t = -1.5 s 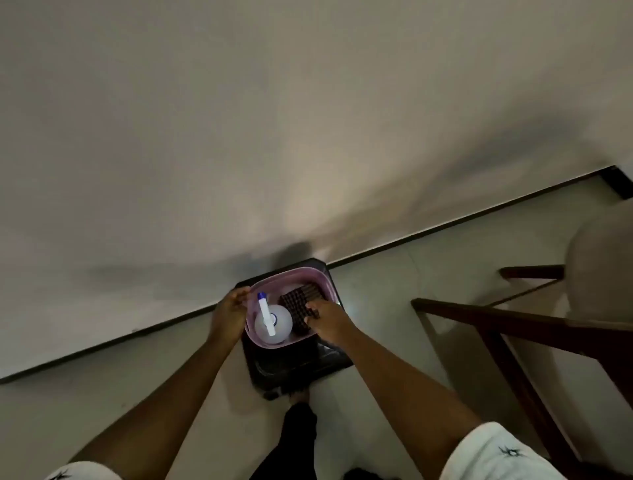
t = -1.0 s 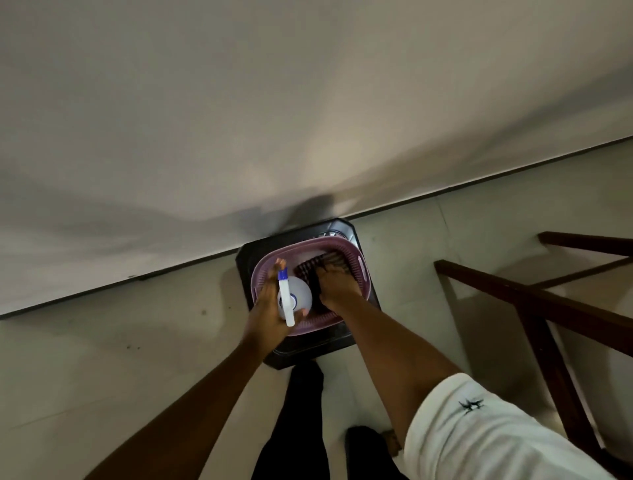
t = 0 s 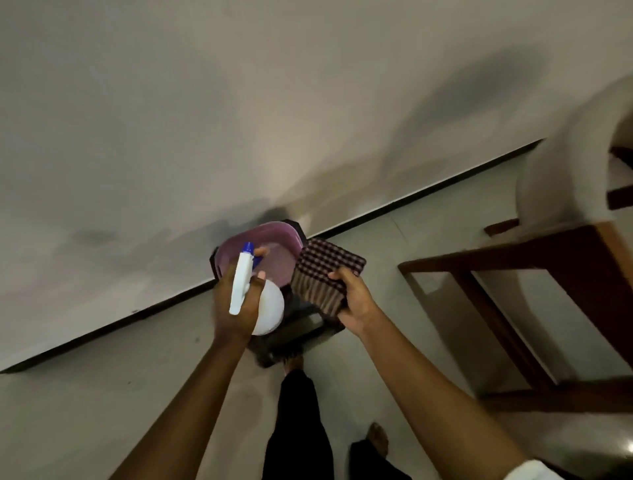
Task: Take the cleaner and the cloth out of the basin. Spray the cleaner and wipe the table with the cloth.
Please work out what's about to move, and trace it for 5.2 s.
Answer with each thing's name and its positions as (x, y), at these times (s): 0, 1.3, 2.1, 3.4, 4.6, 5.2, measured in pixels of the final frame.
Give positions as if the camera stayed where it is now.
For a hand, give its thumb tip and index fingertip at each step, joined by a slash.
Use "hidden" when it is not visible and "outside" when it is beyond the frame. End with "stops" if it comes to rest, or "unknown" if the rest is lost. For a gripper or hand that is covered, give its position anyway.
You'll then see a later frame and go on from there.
white spray bottle with blue nozzle: (257, 299) outside outside outside outside outside
checkered cloth: (324, 276) outside outside outside outside outside
left hand: (263, 275)/(259, 255) outside outside outside outside outside
right hand: (324, 278)/(317, 266) outside outside outside outside outside

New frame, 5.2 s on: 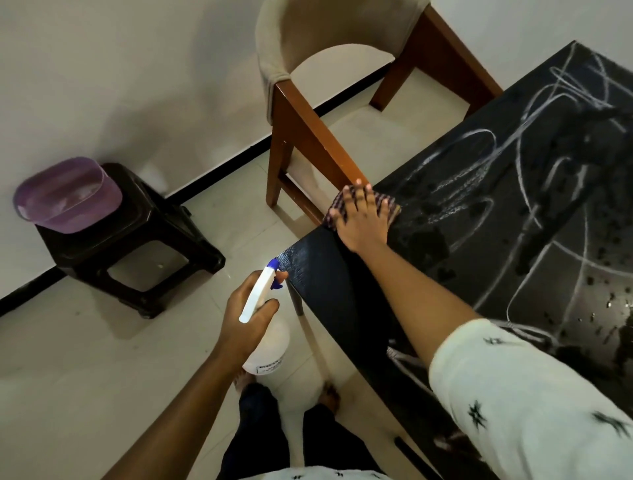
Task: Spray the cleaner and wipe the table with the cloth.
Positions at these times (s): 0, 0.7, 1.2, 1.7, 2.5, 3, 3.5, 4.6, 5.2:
white spray bottle with blue nozzle: (265, 331) (252, 336) (247, 342) (269, 353) (298, 376) (301, 368) (312, 401) outside outside
checkered cloth: (362, 211) (330, 228) (304, 281) (350, 283) (382, 348) (400, 255) (394, 367) outside (630, 394)
left hand: (278, 297)/(272, 275) (264, 303)/(269, 275) (257, 308)/(263, 276) (281, 317)/(286, 289) (309, 340)/(307, 316) (312, 330)/(297, 301) (324, 365)/(325, 333) outside outside
right hand: (336, 209)/(351, 187) (302, 235)/(311, 208) (285, 306)/(276, 278) (326, 299)/(325, 268) (359, 369)/(358, 332) (373, 263)/(381, 236) (366, 416)/(369, 378) outside (599, 401)/outside

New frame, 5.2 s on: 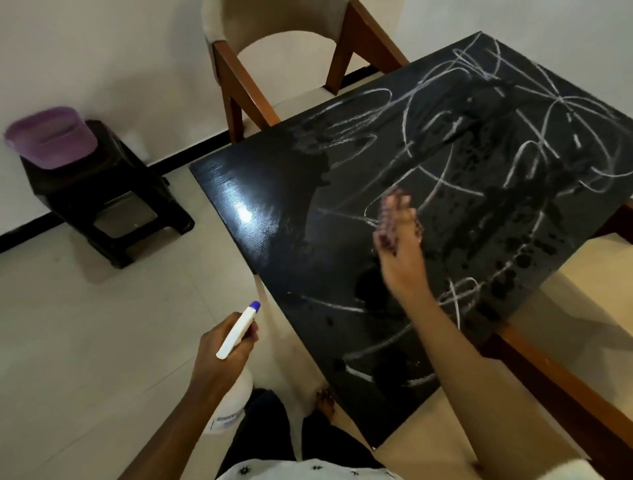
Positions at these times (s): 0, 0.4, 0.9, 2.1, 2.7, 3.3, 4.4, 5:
white spray bottle with blue nozzle: (231, 385) (225, 350) (228, 321) (242, 336) (259, 349) (266, 367) (302, 462) (310, 436)
checkered cloth: (396, 224) (295, 244) (280, 261) (319, 293) (338, 303) (359, 312) (388, 401) (403, 368)
left hand: (255, 333)/(256, 325) (226, 315)/(235, 295) (227, 290)/(235, 269) (245, 307)/(245, 285) (264, 319)/(259, 297) (272, 335)/(264, 312) (306, 421)/(302, 395) (306, 399)/(298, 368)
right hand: (377, 232)/(398, 195) (278, 273)/(273, 238) (279, 291)/(263, 270) (308, 320)/(301, 287) (320, 329)/(313, 292) (335, 331)/(332, 294) (362, 418)/(359, 371) (379, 394)/(371, 349)

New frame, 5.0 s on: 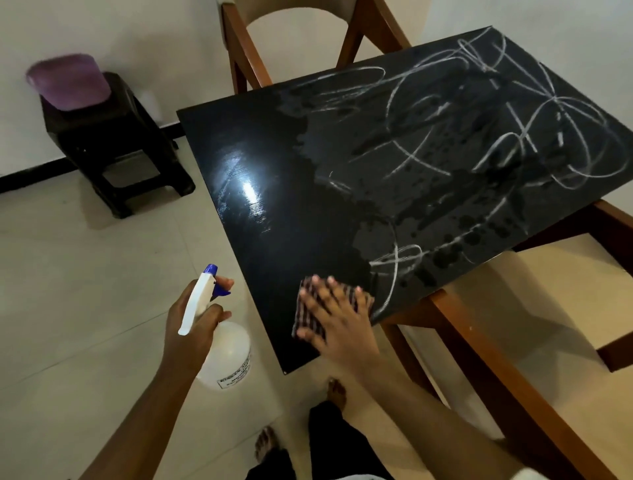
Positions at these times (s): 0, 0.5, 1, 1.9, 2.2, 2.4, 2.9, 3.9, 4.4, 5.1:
white spray bottle with blue nozzle: (221, 339) (228, 322) (216, 291) (156, 198) (166, 259) (178, 296) (156, 271) (193, 88) (198, 70) (208, 75)
checkered cloth: (330, 310) (341, 306) (295, 352) (293, 209) (293, 259) (278, 301) (292, 321) (266, 133) (260, 110) (276, 115)
left hand: (222, 307)/(224, 284) (227, 290)/(234, 264) (203, 259)/(216, 231) (175, 178)/(195, 161) (185, 238)/(206, 224) (199, 271)/(218, 255) (178, 235)/(198, 217) (208, 61)/(215, 66) (202, 41)/(207, 44) (221, 60)/(218, 40)
right hand: (302, 328)/(305, 290) (313, 331)/(315, 292) (286, 375)/(266, 350) (313, 187)/(312, 190) (287, 265)/(292, 247) (264, 311)/(274, 289) (308, 296)/(299, 294) (246, 142)/(250, 126) (241, 118)/(246, 101) (260, 127)/(262, 109)

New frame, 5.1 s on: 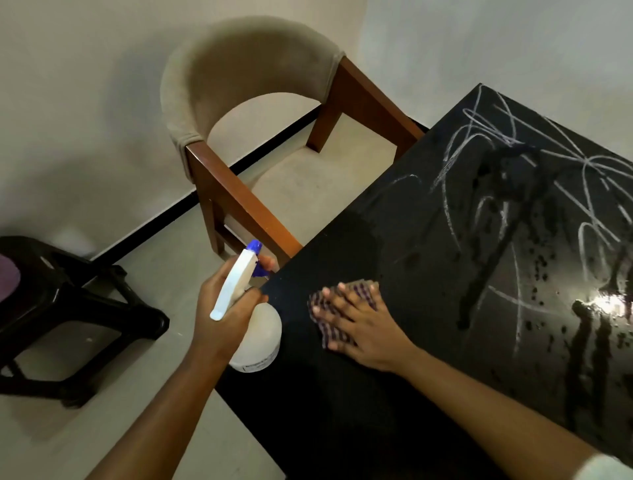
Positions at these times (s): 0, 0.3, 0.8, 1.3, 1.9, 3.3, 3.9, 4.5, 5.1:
white spray bottle with blue nozzle: (252, 322) (273, 301) (274, 307) (280, 304) (282, 303) (299, 307) (365, 427) outside outside
checkered cloth: (343, 312) (358, 210) (356, 273) (373, 323) (391, 287) (439, 360) (462, 368) outside outside
left hand: (259, 285)/(247, 258) (284, 268)/(265, 241) (284, 277)/(270, 247) (290, 266)/(283, 240) (293, 259)/(293, 232) (318, 260)/(323, 237) (377, 375)/(395, 332) outside outside
right hand: (330, 339)/(317, 304) (332, 217)/(337, 196) (337, 288)/(333, 257) (348, 345)/(345, 308) (367, 299)/(371, 266) (410, 376)/(415, 334) (441, 385)/(433, 347) outside outside/(517, 477)

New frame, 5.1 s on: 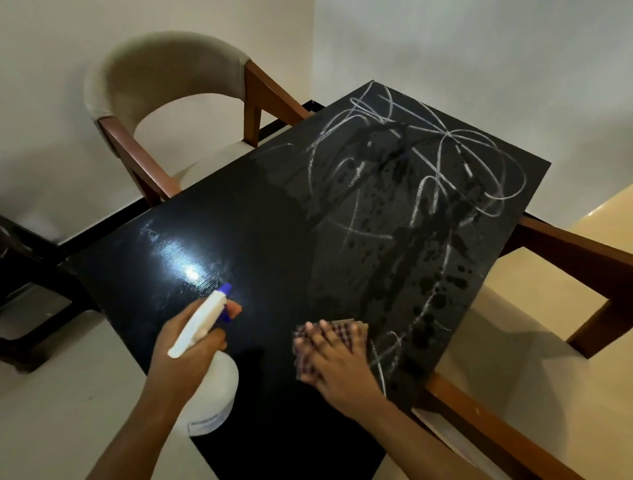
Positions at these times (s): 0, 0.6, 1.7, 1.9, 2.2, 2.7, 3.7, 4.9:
white spray bottle with blue nozzle: (209, 372) (226, 311) (238, 305) (242, 307) (240, 310) (241, 320) (282, 405) (335, 347)
checkered cloth: (329, 347) (316, 315) (349, 280) (352, 351) (361, 281) (373, 336) (401, 369) (414, 311)
left hand: (223, 336)/(241, 309) (231, 285)/(238, 260) (242, 271)/(252, 250) (252, 270)/(257, 251) (246, 269)/(257, 251) (254, 281)/(266, 260) (293, 360)/(304, 334) (337, 308)/(350, 285)
right hand: (308, 371)/(300, 338) (294, 341)/(287, 307) (326, 294)/(326, 266) (333, 380)/(325, 342) (339, 294)/(338, 267) (352, 353)/(347, 318) (374, 382)/(377, 341) (401, 325)/(386, 296)

